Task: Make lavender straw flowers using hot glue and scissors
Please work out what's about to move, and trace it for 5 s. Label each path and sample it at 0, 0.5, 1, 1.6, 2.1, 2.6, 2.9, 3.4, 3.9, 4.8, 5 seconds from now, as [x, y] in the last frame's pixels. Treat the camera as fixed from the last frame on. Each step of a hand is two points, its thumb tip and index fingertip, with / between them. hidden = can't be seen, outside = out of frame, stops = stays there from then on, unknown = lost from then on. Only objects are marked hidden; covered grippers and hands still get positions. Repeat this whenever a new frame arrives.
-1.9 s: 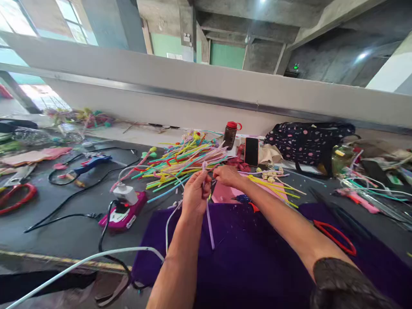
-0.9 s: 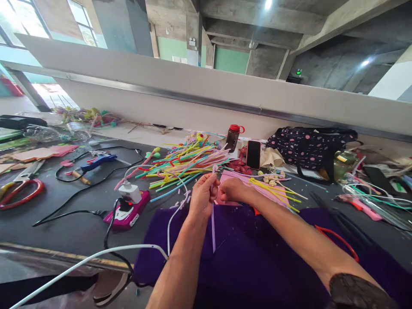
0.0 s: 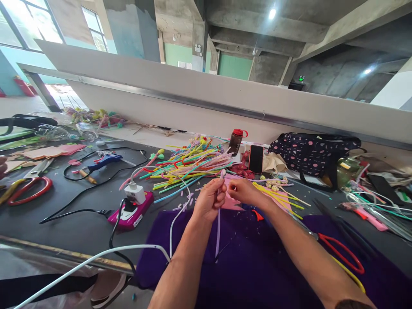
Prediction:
lavender flower stem: [219, 220] [228, 224] [245, 229] [241, 228] [240, 226] [242, 228] stops
left hand: [225, 180]/[223, 186] [244, 191]/[241, 195] [268, 186]/[265, 196] [258, 191]/[253, 195] [259, 191]/[253, 196] [259, 192]/[255, 198] [261, 194]/[256, 200] [260, 194]/[256, 200] [263, 198]/[257, 202] [261, 194]/[256, 199] [262, 195]/[257, 200]
right hand: [231, 194]/[229, 196] [255, 198]/[250, 192] [267, 189]/[264, 190] [259, 194]/[257, 194] [259, 193]/[255, 194] [261, 193]/[260, 198] [262, 194]/[261, 198] [264, 195]/[262, 199] [266, 197]/[264, 201] [264, 191]/[261, 196] [263, 191]/[262, 198]

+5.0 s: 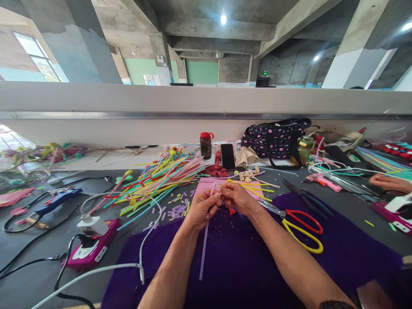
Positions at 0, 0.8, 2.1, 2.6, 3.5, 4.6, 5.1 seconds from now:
blue hot glue gun: [232, 209] [232, 209] [232, 209] [229, 203] [249, 174] [238, 189] [238, 190]
left hand: [220, 193]/[219, 199] [219, 194]/[218, 199] [217, 193]/[217, 200] [213, 190]/[209, 197] stops
right hand: [220, 190]/[223, 196] [221, 191]/[222, 195] [218, 193]/[220, 196] [234, 204]/[241, 208] [247, 185]/[245, 183] [234, 206]/[235, 199] [235, 205]/[235, 197]

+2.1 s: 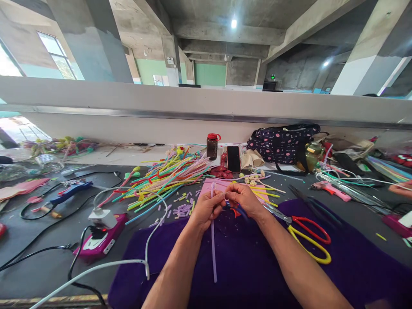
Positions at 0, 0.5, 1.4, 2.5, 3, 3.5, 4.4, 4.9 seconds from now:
blue hot glue gun: [236, 209] [235, 205] [257, 177] [246, 191] stops
right hand: [226, 194]/[227, 197] [239, 206]/[247, 211] [255, 187]/[253, 186] [242, 208]/[242, 201] [242, 207]/[243, 199] stops

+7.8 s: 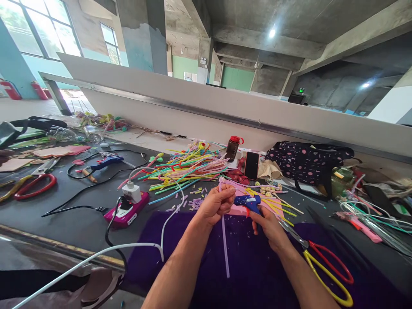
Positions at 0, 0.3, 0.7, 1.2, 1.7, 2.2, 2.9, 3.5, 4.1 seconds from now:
lavender flower stem: [224, 230] [224, 233] [228, 234] [232, 237] [233, 245] [239, 250] [240, 251] [239, 249] [252, 230]
blue hot glue gun: [249, 203] [254, 212] [257, 215] stops
left hand: [236, 189]/[231, 196] [241, 194]/[236, 201] [248, 199]/[243, 205] [254, 204]/[250, 208] [260, 213]/[264, 228] [265, 226]/[272, 246] [267, 231]/[273, 252] [265, 230]/[272, 250] [251, 197]/[262, 197]
right hand: [251, 211]/[250, 213] [254, 219]/[254, 220] [260, 210]/[256, 209] [256, 208]/[253, 208] [271, 199]/[268, 201] [272, 202]/[268, 204] [270, 208]/[264, 210] [268, 207]/[262, 205] [261, 208]/[260, 214]

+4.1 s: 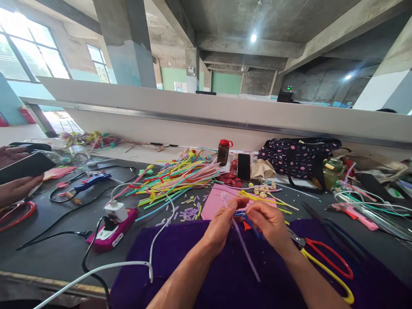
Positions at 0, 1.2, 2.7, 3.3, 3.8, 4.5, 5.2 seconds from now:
lavender flower stem: [240, 238] [241, 245] [240, 246] [242, 246] [242, 248] [239, 247] [237, 247]
left hand: [237, 203]/[248, 201] [247, 212]/[245, 216] [252, 216]/[250, 222] [245, 209]/[246, 215] [249, 213]/[248, 220] [251, 214]/[249, 221] [252, 214]/[250, 222]
right hand: [247, 213]/[248, 219] [258, 204]/[254, 204] [256, 206]/[256, 211] [260, 205]/[260, 209] [257, 207]/[254, 210] stops

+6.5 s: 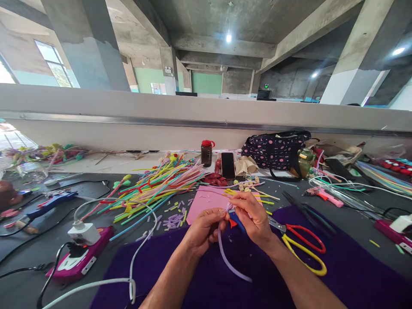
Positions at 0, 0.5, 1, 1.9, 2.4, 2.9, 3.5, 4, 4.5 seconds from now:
lavender flower stem: [222, 251] [209, 251] [221, 250] [221, 254] [220, 256] [218, 256] [210, 254] [201, 241] [218, 257]
left hand: [226, 213]/[228, 219] [214, 206]/[219, 214] [222, 207]/[228, 209] [229, 212]/[228, 217] [230, 213]/[230, 221] [231, 214]/[231, 225] [223, 207]/[226, 212] [213, 201]/[216, 204] [236, 222]/[238, 228]
right hand: [239, 210]/[229, 202] [222, 231]/[224, 245] [222, 222]/[221, 230] [232, 212]/[233, 217] [233, 212]/[232, 214] [235, 211]/[235, 214] [238, 204]/[238, 209] [239, 202]/[240, 207] [234, 210]/[235, 215]

